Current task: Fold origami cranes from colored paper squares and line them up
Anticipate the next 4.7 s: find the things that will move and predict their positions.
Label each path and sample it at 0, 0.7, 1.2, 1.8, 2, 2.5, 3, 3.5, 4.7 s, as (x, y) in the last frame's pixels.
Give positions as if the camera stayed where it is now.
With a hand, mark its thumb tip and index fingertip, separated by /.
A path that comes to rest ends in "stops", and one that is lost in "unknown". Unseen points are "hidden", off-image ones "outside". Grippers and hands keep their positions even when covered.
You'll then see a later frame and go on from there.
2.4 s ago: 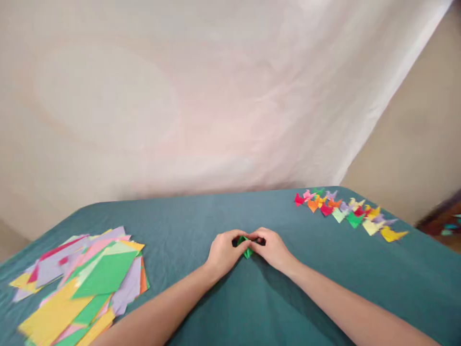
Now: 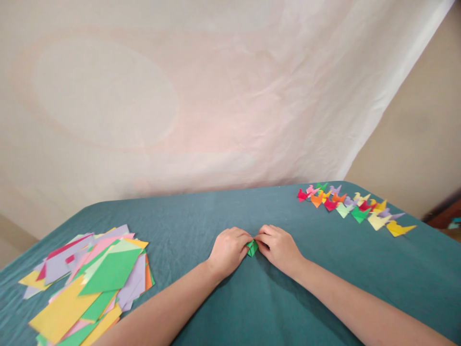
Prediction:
left hand: (249, 246)/(255, 243) (255, 250)/(258, 242) (258, 260)/(258, 240) (258, 266)/(257, 239) (258, 269)/(257, 238) stops
right hand: (258, 241)/(254, 243) (260, 241)/(255, 242) (261, 240)/(255, 242) (264, 244)/(254, 245) (264, 244)/(255, 249) (259, 245)/(254, 254) (254, 258)/(252, 263) (258, 246)/(253, 253) (255, 257)/(256, 260)

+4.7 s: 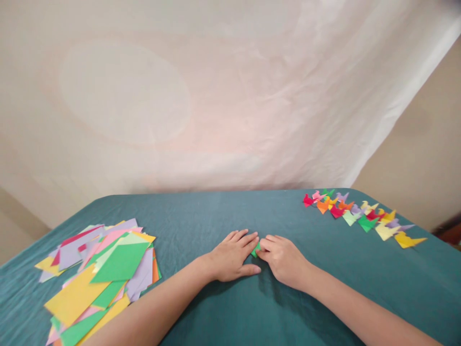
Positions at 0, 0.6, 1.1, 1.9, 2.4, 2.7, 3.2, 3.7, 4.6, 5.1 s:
right hand: (260, 258)/(261, 261) (268, 247)/(257, 251) (261, 254)/(257, 253) (263, 251)/(256, 250) (268, 248)/(258, 246) (267, 246)/(257, 245) (261, 248)/(254, 247) (259, 244)/(254, 244) stops

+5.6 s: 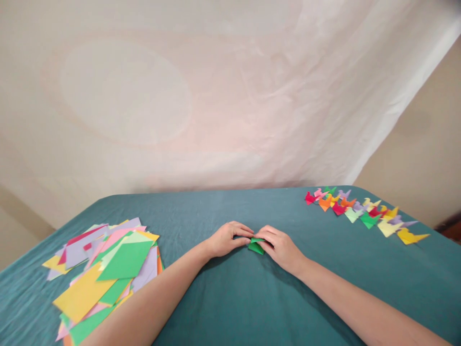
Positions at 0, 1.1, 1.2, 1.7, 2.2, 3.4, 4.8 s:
left hand: (252, 243)/(259, 238) (258, 242)/(258, 237) (258, 242)/(258, 238) (256, 238)/(261, 237) (259, 237)/(259, 237) (254, 242)/(259, 236) (254, 241)/(255, 242)

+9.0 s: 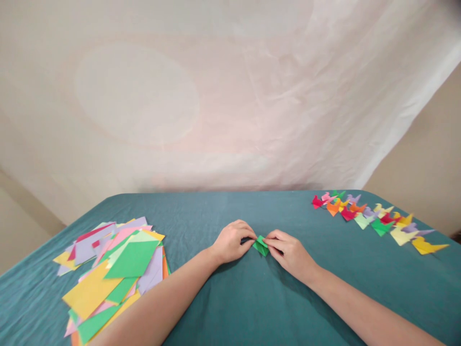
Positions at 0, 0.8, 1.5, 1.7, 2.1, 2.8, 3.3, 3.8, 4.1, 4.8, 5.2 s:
right hand: (270, 246)/(262, 248) (269, 245)/(259, 243) (272, 247)/(257, 243) (272, 246)/(255, 243) (268, 248)/(256, 246) (267, 250)/(256, 249) (269, 252)/(258, 249) (276, 261)/(259, 255) (289, 268)/(260, 256) (293, 267)/(262, 260) (293, 260)/(262, 248)

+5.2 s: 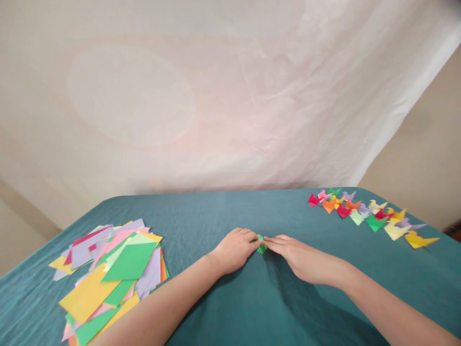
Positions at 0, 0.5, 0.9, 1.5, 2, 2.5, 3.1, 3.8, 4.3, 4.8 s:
green folded origami paper: (261, 244) (259, 243) (259, 243) (260, 241) (259, 242) (260, 241) stops
left hand: (255, 250)/(264, 246) (253, 256)/(265, 255) (249, 257)/(266, 257) (257, 245)/(260, 238) (257, 245)/(258, 235) (258, 243)/(260, 235) (261, 238)/(260, 232) (260, 238)/(261, 237) (261, 242)/(262, 236) (259, 247)/(266, 243)
right hand: (290, 258)/(259, 247) (284, 256)/(263, 250) (276, 249)/(263, 251) (264, 247)/(265, 242) (263, 250)/(266, 241) (265, 248)/(266, 240) (266, 244)/(268, 248) (270, 242)/(269, 245) (274, 239)/(269, 241) (265, 246)/(263, 248)

